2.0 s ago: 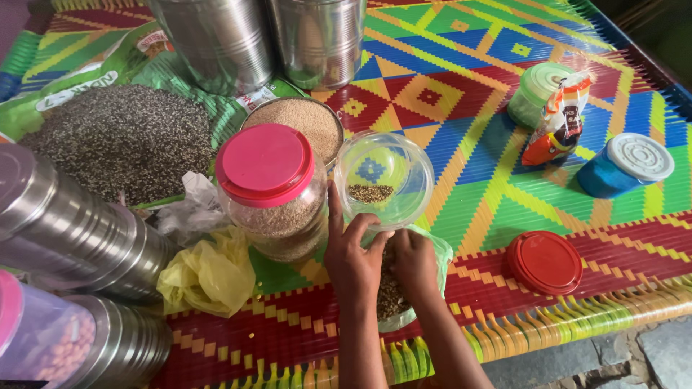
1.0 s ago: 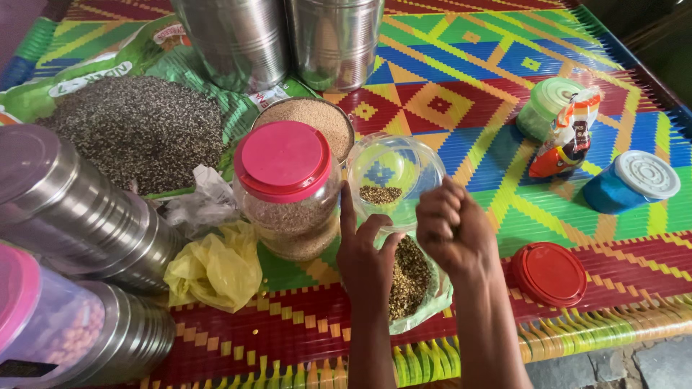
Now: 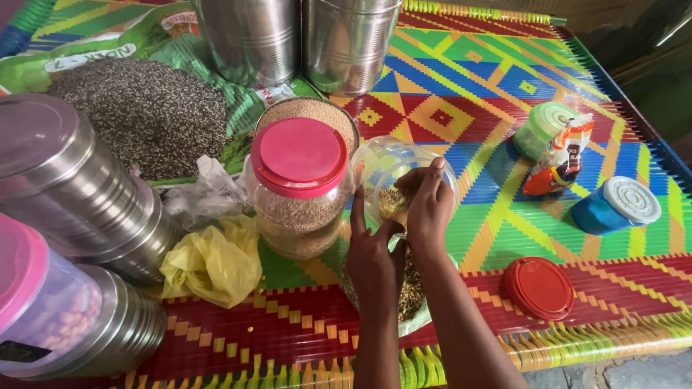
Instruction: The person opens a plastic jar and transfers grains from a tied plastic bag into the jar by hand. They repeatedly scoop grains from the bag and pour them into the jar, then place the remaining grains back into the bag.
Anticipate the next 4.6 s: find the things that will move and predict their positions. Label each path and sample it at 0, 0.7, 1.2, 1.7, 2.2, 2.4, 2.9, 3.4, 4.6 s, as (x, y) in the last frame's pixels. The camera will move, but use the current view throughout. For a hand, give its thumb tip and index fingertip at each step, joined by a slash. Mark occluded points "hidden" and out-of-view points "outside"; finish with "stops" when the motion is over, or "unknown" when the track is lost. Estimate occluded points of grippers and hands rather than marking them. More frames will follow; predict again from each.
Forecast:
clear plastic jar: (394, 182) (401, 188) (405, 188) (405, 189) (406, 189) (406, 189) (408, 188) (406, 184) (404, 182)
green-brown grains: (396, 201) (410, 284) (407, 288) (404, 292) (402, 295) (416, 274) (426, 274) (479, 229) (414, 281)
left hand: (401, 240)/(396, 215) (412, 234)/(395, 228) (411, 238)/(397, 233) (411, 239)/(397, 234) (412, 237)/(398, 232) (412, 237)/(399, 232) (411, 237)/(399, 232) (415, 233)/(403, 227) (413, 229)/(402, 223)
right hand: (444, 162)/(404, 187) (468, 216)/(445, 210) (383, 269)/(394, 246) (385, 258)/(393, 250) (422, 237)/(411, 257) (418, 238)/(420, 252) (434, 244)/(438, 255) (489, 198)/(497, 204) (495, 223)/(479, 232)

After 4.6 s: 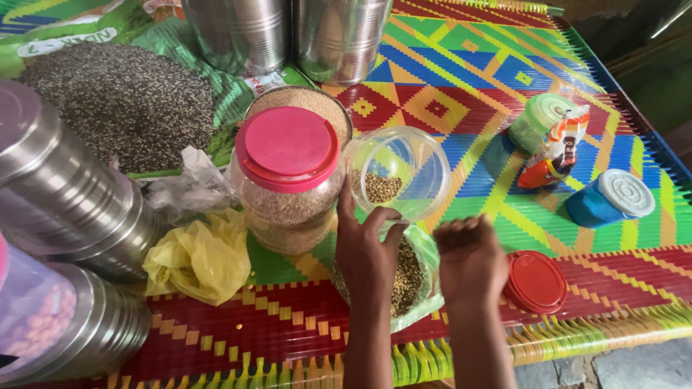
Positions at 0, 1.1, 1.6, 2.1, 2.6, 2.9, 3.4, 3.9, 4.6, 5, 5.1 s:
clear plastic jar: (396, 175) (400, 176) (402, 176) (405, 175) (405, 174) (400, 173) (391, 169) (392, 170) (427, 175) (456, 170) (461, 170)
green-brown grains: (405, 277) (410, 261) (395, 289) (406, 267) (430, 265) (459, 234) (416, 183) (409, 290) stops
left hand: (405, 223)/(393, 217) (402, 228)/(391, 220) (404, 227)/(393, 221) (401, 228)/(393, 220) (401, 225)/(393, 212) (405, 222)/(392, 215) (404, 216)/(397, 211) (400, 219)/(395, 212) (415, 217)/(404, 207) (412, 219)/(396, 175) (409, 221)/(398, 181)
right hand: (488, 216)/(472, 225) (376, 253)/(382, 247) (408, 228)/(396, 247) (414, 238)/(413, 243) (442, 238)/(441, 238) (472, 207)/(476, 206) (464, 138)/(441, 144) (456, 154)/(432, 162) (388, 252)/(379, 244) (393, 263)/(388, 237) (401, 263)/(394, 240)

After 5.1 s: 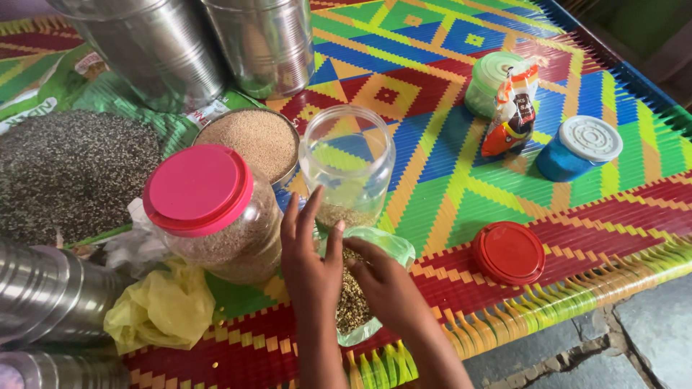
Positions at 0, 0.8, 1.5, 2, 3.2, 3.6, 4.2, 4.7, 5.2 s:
green-brown grains: (351, 296) (350, 289) (358, 268) (358, 257) (364, 269) (367, 222) (341, 127) (351, 287) (351, 287)
left hand: (342, 223)/(319, 188) (355, 247)/(338, 239) (347, 260)/(342, 258) (351, 254)/(347, 244) (334, 232)/(364, 240) (328, 188)/(364, 191) (320, 114)/(334, 121) (324, 92)/(333, 113) (306, 252)/(325, 237)
right hand: (353, 264)/(347, 241) (383, 254)/(363, 249) (369, 271)/(356, 262) (372, 266)/(364, 252) (380, 257)/(362, 247) (383, 204)/(363, 197) (343, 118)/(335, 121) (338, 92)/(333, 113) (381, 240)/(361, 235)

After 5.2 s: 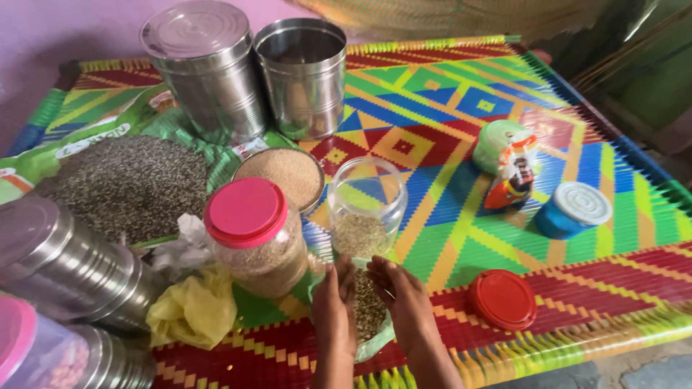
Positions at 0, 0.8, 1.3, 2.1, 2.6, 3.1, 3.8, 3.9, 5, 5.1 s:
green-brown grains: (367, 305) (367, 305) (367, 305) (363, 303) (368, 280) (366, 272) (365, 289) (365, 286) (383, 176) (381, 169)
left hand: (327, 269)/(343, 259) (343, 263)/(356, 263) (346, 264)/(358, 257) (343, 293)/(356, 282) (357, 281)/(358, 267) (364, 276)/(362, 265) (339, 264)/(360, 269) (337, 265)/(359, 270) (340, 150)/(367, 144) (342, 143)/(366, 137)
right hand: (393, 266)/(375, 260) (390, 281)/(400, 261) (396, 273)/(407, 256) (379, 296)/(384, 278) (378, 289)/(379, 276) (382, 280)/(374, 270) (393, 282)/(382, 274) (396, 282)/(385, 276) (402, 152)/(393, 152) (394, 143)/(386, 142)

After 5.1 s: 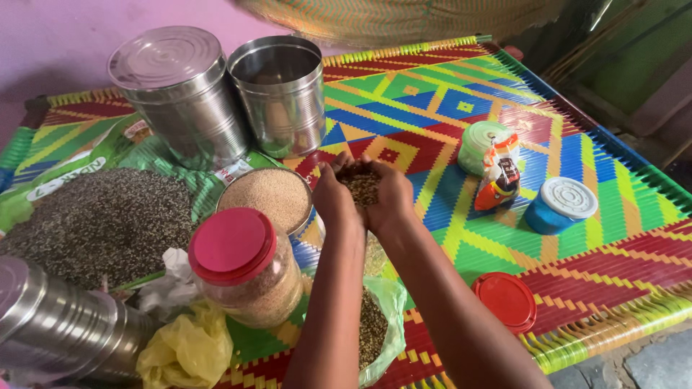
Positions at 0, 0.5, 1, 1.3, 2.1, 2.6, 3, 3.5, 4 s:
light green plastic bag: (376, 328) (376, 328) (376, 328) (376, 328) (353, 307) (355, 322) (355, 315) stops
green-brown grains: (361, 189) (335, 319) (335, 319) (335, 319) (335, 319) (335, 319) (348, 303) (349, 289) (351, 302)
left hand: (320, 163)/(344, 155) (340, 165)/(350, 172) (351, 255)/(353, 235) (335, 293)/(347, 288) (320, 285)/(333, 271) (333, 288)/(346, 276) (336, 288)/(331, 276) (346, 294)/(342, 281) (329, 297)/(345, 282)
right hand: (373, 158)/(365, 158) (346, 177)/(342, 188) (368, 254)/(357, 238) (361, 306)/(348, 298) (350, 344)/(353, 334) (356, 310)/(354, 299) (372, 303)/(371, 293) (368, 303)/(367, 289) (377, 303)/(361, 292)

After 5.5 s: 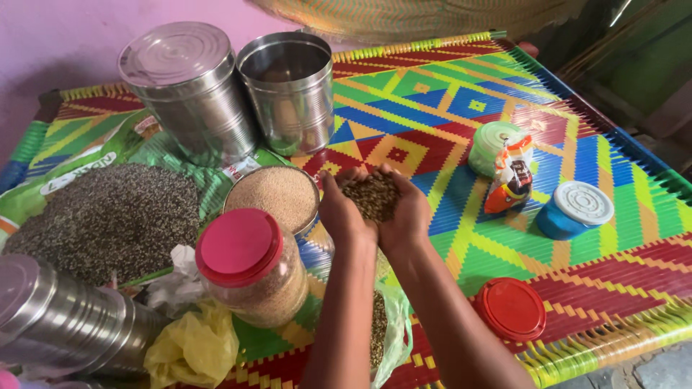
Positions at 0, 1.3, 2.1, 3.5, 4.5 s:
light green plastic bag: (387, 333) (387, 333) (364, 327) (360, 329) (362, 320)
green-brown grains: (372, 197) (347, 313) (347, 313) (347, 313) (357, 295)
left hand: (321, 174)/(351, 173) (320, 301)/(349, 305) (349, 283)/(359, 275) (337, 289)/(347, 280) (352, 295)/(348, 282)
right hand: (395, 171)/(385, 169) (377, 292)/(364, 290) (371, 303)/(381, 300) (368, 308)/(366, 287) (372, 317)/(383, 305)

